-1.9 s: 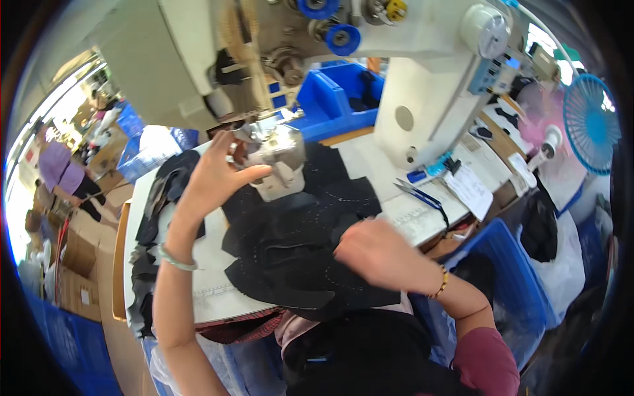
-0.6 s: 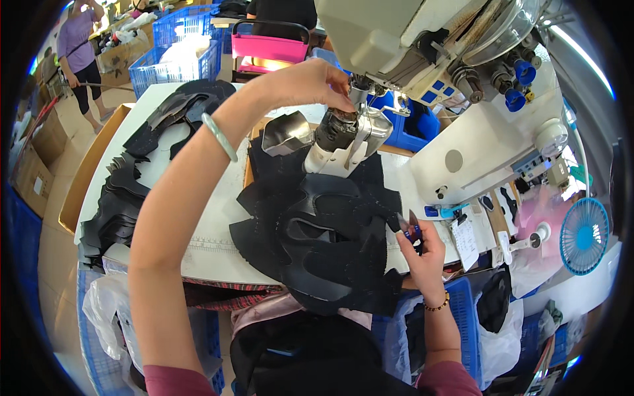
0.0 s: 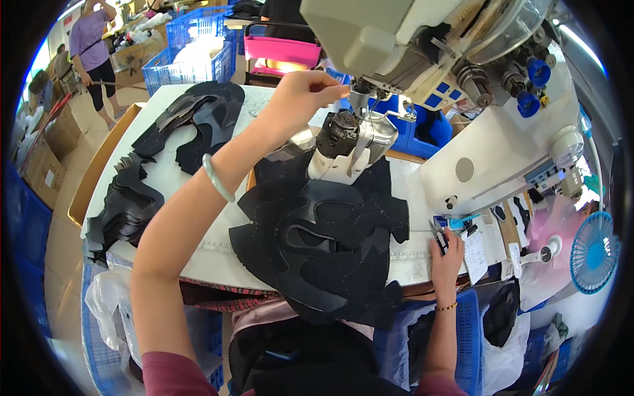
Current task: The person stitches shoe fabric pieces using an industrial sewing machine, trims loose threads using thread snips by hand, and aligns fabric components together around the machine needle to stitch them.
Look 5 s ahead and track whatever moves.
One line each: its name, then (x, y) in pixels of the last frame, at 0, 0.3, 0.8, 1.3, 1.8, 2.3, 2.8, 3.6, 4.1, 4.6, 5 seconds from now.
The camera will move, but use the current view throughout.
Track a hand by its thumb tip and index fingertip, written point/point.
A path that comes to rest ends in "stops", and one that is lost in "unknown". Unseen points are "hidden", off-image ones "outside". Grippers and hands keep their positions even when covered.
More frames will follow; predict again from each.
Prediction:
metal bobbin cover: (294, 146) (294, 146) (294, 146) (331, 126) (341, 123) (344, 128) (344, 128) hidden hidden hidden hidden
black mesh shoe upper: (319, 240) (319, 240) (319, 240) (319, 240) (319, 240) (326, 239) (355, 283) (344, 152) (358, 152) (358, 152) (362, 158)
left hand: (340, 95)/(339, 96) (351, 144)/(347, 139) (281, 96)/(277, 104) (316, 95)/(327, 103) (309, 108)/(305, 111) (334, 201)/(312, 188) (363, 238)/(362, 240) (323, 184)/(334, 138) (322, 160)/(365, 137) (322, 159)/(361, 137) (324, 161)/(361, 147)
right hand: (437, 241)/(449, 231) (394, 202)/(399, 186) (355, 166)/(357, 151) (355, 171)/(358, 159) (407, 179)/(415, 157) (330, 313)/(330, 274) (410, 325)/(397, 307) (368, 165)/(370, 138) (390, 167)/(387, 142) (389, 164)/(384, 142) (397, 167)/(386, 141)

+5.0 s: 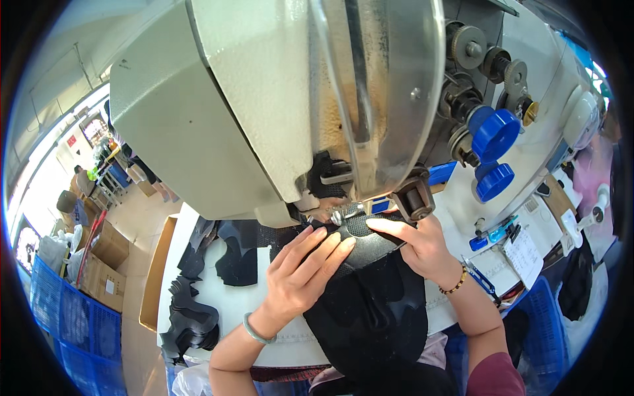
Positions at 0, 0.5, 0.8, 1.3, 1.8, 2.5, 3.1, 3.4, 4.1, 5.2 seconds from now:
black mesh shoe upper: (361, 241) (360, 237) (358, 237) (358, 236) (357, 231) (364, 235) (369, 245) (370, 244) (367, 258) (362, 267)
left hand: (322, 263)/(347, 244) (324, 260)/(347, 240) (322, 261)/(346, 238) (326, 262)/(343, 236) (331, 255)/(345, 235) (337, 252)/(354, 230) (334, 250)/(353, 231) (334, 249)/(353, 229) (330, 256)/(347, 236) (316, 250)/(338, 234)
right hand: (399, 234)/(373, 222) (404, 229)/(372, 221) (406, 231)/(370, 223) (396, 230)/(372, 221) (397, 232)/(372, 220) (382, 266)/(376, 237) (385, 224)/(372, 224) (386, 231)/(372, 227) (375, 248)/(362, 251) (365, 277)/(377, 280)

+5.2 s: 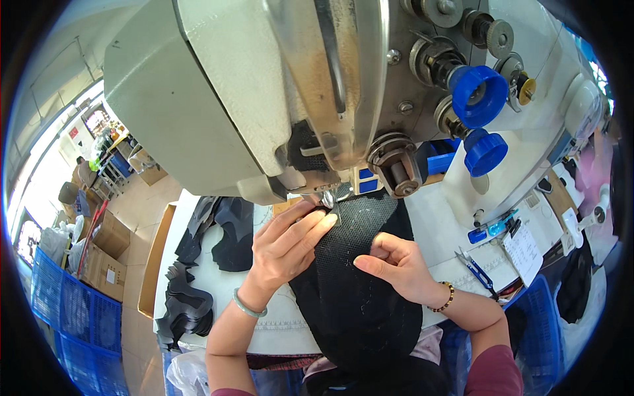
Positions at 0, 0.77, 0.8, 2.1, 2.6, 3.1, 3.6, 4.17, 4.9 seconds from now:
black mesh shoe upper: (355, 252) (381, 235) (381, 232) (364, 290) (361, 292) (325, 298) (351, 284) (350, 276) (375, 273)
black cut-out shoe overlay: hidden hidden hidden hidden (191, 294) (76, 354) (359, 296) (358, 285) (370, 269)
left hand: (310, 235)/(331, 218) (325, 235)/(361, 210) (325, 234)/(361, 209) (214, 243)/(215, 238) (177, 271)/(176, 277) (80, 334)/(86, 321) (335, 277)/(332, 288) (337, 272)/(335, 283) (323, 266)/(315, 249)
right hand: (358, 263)/(371, 267) (424, 171)/(434, 147) (422, 169)/(431, 146) (377, 273)/(374, 239) (380, 276)/(383, 259) (369, 271)/(372, 263) (368, 254)/(362, 242) (358, 251)/(356, 240) (397, 296)/(409, 291)

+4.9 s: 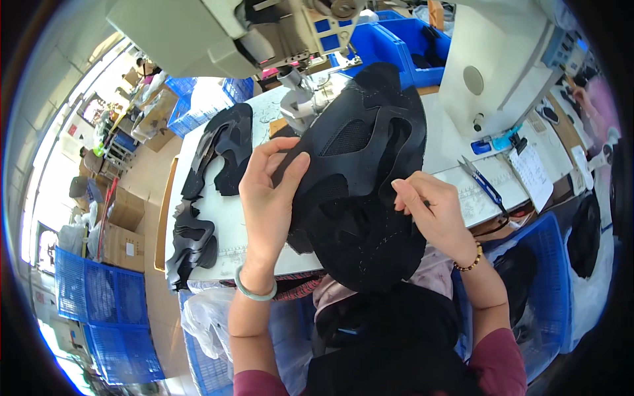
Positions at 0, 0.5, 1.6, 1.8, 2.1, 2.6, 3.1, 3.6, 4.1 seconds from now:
black mesh shoe upper: (365, 168) (371, 162) (367, 154) (367, 153) (366, 142) (358, 129) (349, 114) (346, 119) (345, 128)
black cut-out shoe overlay: (359, 163) (363, 156) (353, 162) (355, 159) (353, 152) (340, 141) (340, 117) stops
left hand: (308, 160)/(299, 145) (313, 155)/(299, 153) (300, 171)/(289, 161) (300, 170)/(289, 160) (306, 157)/(289, 147) (311, 139)/(281, 108) (314, 116)/(307, 111) (322, 124)/(312, 116) (318, 129)/(313, 116)
right hand: (392, 196)/(405, 193) (379, 172)/(388, 158) (370, 180)/(388, 164) (371, 177)/(388, 166) (374, 170)/(391, 163) (368, 152)/(353, 142) (367, 112)/(363, 107) (365, 118)/(372, 109) (358, 118)/(373, 109)

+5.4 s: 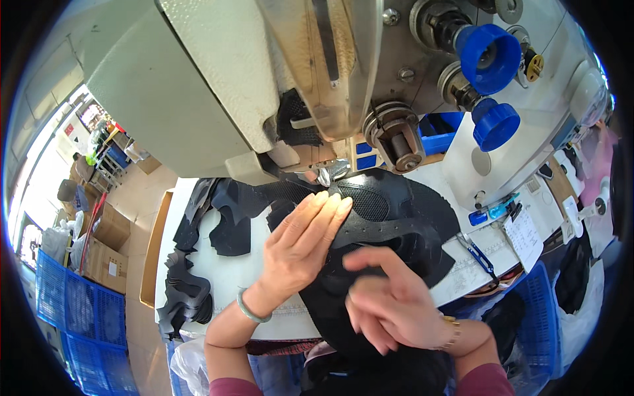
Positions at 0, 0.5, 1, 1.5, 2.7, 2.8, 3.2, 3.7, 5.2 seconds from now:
black mesh shoe upper: (381, 228) (375, 242) (390, 245) (387, 251) (364, 255) (363, 254) (360, 256) (355, 254) (356, 222)
black cut-out shoe overlay: (365, 232) (360, 233) (361, 228) (350, 226) (343, 231) (342, 230) (340, 230) (335, 233) (329, 222)
left hand: (327, 235)/(341, 203) (307, 232)/(339, 200) (398, 284)/(395, 274) (385, 267)/(380, 258) (310, 227)/(310, 242) (309, 225)/(309, 244) (308, 221)/(310, 244) (303, 220)/(306, 244) (325, 235)/(328, 208)
right hand: (363, 294)/(347, 266) (408, 225)/(415, 230) (414, 245)/(420, 233) (395, 243)/(394, 226) (392, 240)/(384, 228) (391, 240)/(384, 227) (391, 247)/(387, 235) (388, 253)/(382, 240) (355, 236)/(354, 224)

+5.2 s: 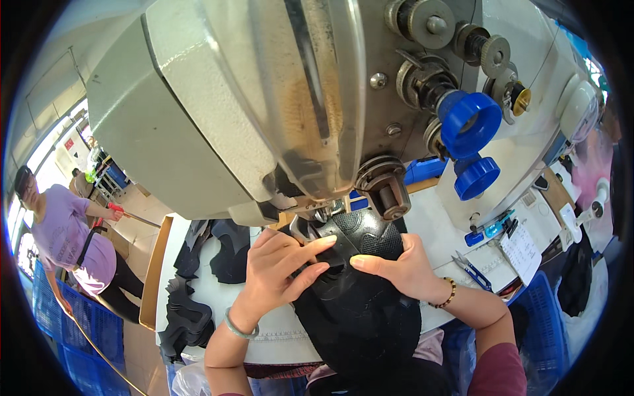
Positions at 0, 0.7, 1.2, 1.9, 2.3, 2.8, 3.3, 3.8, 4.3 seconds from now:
black mesh shoe upper: (355, 252) (346, 249) (335, 254) (334, 254) (341, 253) (344, 255) (342, 256) (342, 256) (347, 247)
black cut-out shoe overlay: (329, 253) (308, 236) (290, 227) (293, 222) (275, 230) (282, 225) (277, 231) (258, 245) (248, 252)
left hand: (325, 266)/(327, 240) (318, 267)/(322, 236) (304, 259)/(314, 239) (304, 248)/(314, 229) (310, 255)/(317, 229) (305, 253)/(313, 235) (304, 251)/(313, 237) (306, 260)/(319, 237) (314, 250)/(325, 231)
right hand: (355, 266)/(353, 254) (332, 248)/(330, 243) (329, 243)/(327, 244) (345, 250)/(337, 264) (357, 236)/(349, 251) (366, 221)/(360, 234) (322, 281)/(326, 298) (341, 260)/(332, 273) (353, 244)/(345, 258)

